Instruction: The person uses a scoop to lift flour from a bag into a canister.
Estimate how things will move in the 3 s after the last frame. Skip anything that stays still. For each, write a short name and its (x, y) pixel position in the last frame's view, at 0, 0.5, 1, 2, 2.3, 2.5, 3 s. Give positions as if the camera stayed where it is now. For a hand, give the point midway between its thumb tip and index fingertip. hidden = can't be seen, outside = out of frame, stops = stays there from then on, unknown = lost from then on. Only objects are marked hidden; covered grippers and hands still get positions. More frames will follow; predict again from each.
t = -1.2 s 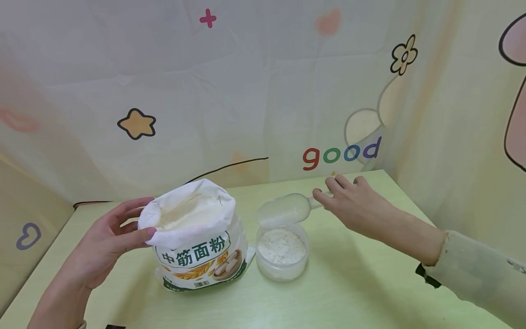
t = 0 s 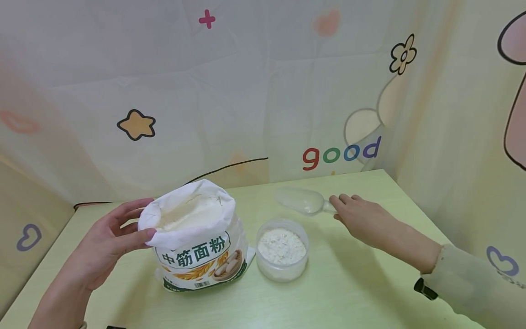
clear plastic scoop: (303, 201) (311, 199) (314, 204) (316, 208) stops
right hand: (333, 210) (335, 213) (335, 219) (333, 225) (332, 226) (332, 228) (331, 231)

